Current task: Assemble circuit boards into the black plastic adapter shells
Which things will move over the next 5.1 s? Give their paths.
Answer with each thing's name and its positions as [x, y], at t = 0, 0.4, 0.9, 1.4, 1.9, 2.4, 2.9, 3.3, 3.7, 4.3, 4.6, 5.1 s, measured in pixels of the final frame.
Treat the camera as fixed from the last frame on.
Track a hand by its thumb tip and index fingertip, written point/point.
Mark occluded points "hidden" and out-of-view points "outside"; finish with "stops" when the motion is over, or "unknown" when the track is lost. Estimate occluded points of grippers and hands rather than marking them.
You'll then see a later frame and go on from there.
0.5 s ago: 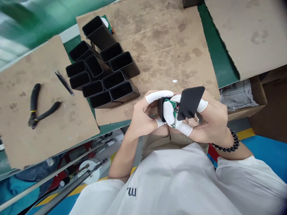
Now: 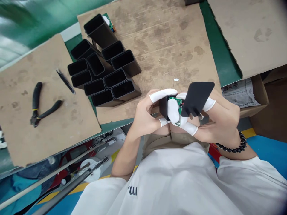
black plastic adapter shell: [164, 107] [165, 108] [165, 124] [177, 145] [180, 151] [180, 156] [180, 154] [173, 141] [174, 127] [168, 92] [171, 91] [191, 65]
circuit board with plug cap: [174, 110] [179, 111] [197, 133] [219, 160] [217, 164] [208, 167] [203, 159] [195, 149] [184, 133] hidden hidden hidden
circuit board with plug cap: hidden hidden hidden outside outside outside outside outside outside outside outside [46, 8]
left hand: [179, 123]/[174, 93] [182, 127]/[176, 92] [184, 141]/[185, 99] [202, 164]/[209, 117] [203, 168]/[212, 126] [202, 181]/[210, 133] [199, 182]/[206, 133] [192, 159]/[191, 119] [176, 158]/[179, 113] [178, 91]/[168, 72] [148, 104]/[141, 73] outside
right hand: [177, 114]/[182, 111] [179, 114]/[187, 111] [189, 135]/[207, 123] unknown

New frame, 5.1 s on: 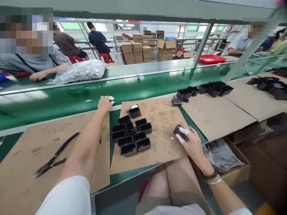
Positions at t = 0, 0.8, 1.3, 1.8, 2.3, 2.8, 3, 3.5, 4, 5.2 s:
black plastic adapter shell: [179, 131] [193, 145] [197, 169] [198, 176] [178, 186] [178, 181] [175, 175] [167, 205] outside outside
circuit board with plug cap: hidden hidden hidden hidden [187, 188] [182, 184] [181, 190] [178, 200] hidden hidden
circuit board with plug cap: [111, 100] [149, 108] [145, 109] stops
left hand: [122, 100]/[116, 98] [154, 108]/[155, 103] [205, 189]/[206, 156] [187, 184]/[202, 163] [183, 202]/[183, 178] [185, 195]/[184, 165] [179, 186]/[175, 172] outside/[163, 201] outside outside/[113, 208]
right hand: [179, 133]/[179, 129] [195, 138]/[193, 138] [194, 155]/[196, 158] [199, 178]/[198, 155] [187, 180]/[179, 174] [183, 176]/[174, 168] [177, 171]/[175, 165] [181, 208]/[182, 204] outside unknown

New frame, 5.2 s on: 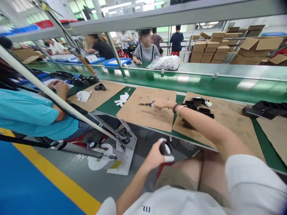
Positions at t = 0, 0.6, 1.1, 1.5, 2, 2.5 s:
black plastic adapter shell: [165, 149] [190, 144] [202, 149] [204, 150] [210, 153] [201, 194]
circuit board with plug cap: hidden [196, 142] [209, 148] [210, 149] [215, 153] [208, 193]
black and yellow cutting pliers: hidden [215, 153] [224, 159] [226, 160] [227, 164] outside
left hand: [174, 160]/[169, 146] [202, 152]/[195, 132] [213, 156]/[207, 137] [212, 156]/[208, 136] [207, 155]/[215, 141] [186, 185]/[204, 180]

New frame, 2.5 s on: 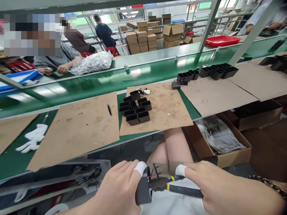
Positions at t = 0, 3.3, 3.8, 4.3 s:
black plastic adapter shell: [143, 189] [150, 138] [133, 140] [114, 142]
circuit board with plug cap: [151, 181] [153, 136] [158, 112] [162, 92]
black and yellow cutting pliers: [173, 185] [162, 141] [168, 120] [174, 101]
left hand: [129, 192]/[143, 173] [143, 139]/[148, 134] unknown
right hand: [205, 192]/[185, 189] [171, 157]/[171, 160] unknown

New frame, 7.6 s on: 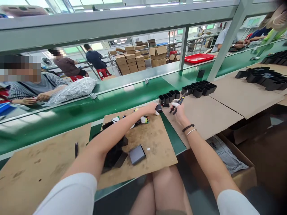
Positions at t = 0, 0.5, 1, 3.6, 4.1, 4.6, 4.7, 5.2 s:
black and yellow cutting pliers: [178, 103] [171, 157] [166, 168] [162, 121] stops
circuit board with plug cap: [151, 100] [147, 109] [143, 118] [143, 118] [146, 118] [142, 126] [141, 129] outside
black plastic adapter shell: [158, 108] [143, 136] [140, 159] hidden hidden [45, 192] [58, 193] outside
circuit board with plug cap: hidden [149, 156] [139, 210] [120, 144] [124, 135] stops
left hand: [157, 114]/[157, 107] [154, 147]/[146, 124] [146, 165]/[145, 149] unknown
right hand: [172, 101]/[175, 100] [170, 169]/[164, 154] [171, 195]/[170, 192] [138, 137]/[128, 137] [144, 125]/[147, 124] [135, 135]/[139, 131] [135, 133]/[137, 129] outside/[82, 212]

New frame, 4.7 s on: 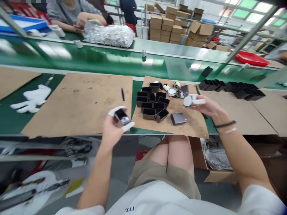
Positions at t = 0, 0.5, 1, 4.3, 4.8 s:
circuit board with plug cap: [187, 102] [192, 141] [192, 154] [193, 154] [196, 158]
black plastic adapter shell: [122, 117] [168, 140] [173, 149] [182, 153] [180, 157]
left hand: [135, 122]/[123, 110] [178, 151]/[171, 124] [186, 158]/[187, 132] [199, 171]/[197, 140] [200, 186]/[192, 142]
right hand: [188, 102]/[188, 100] [188, 157]/[196, 129] [190, 167]/[198, 147] [194, 170]/[205, 143] [195, 176]/[207, 153]

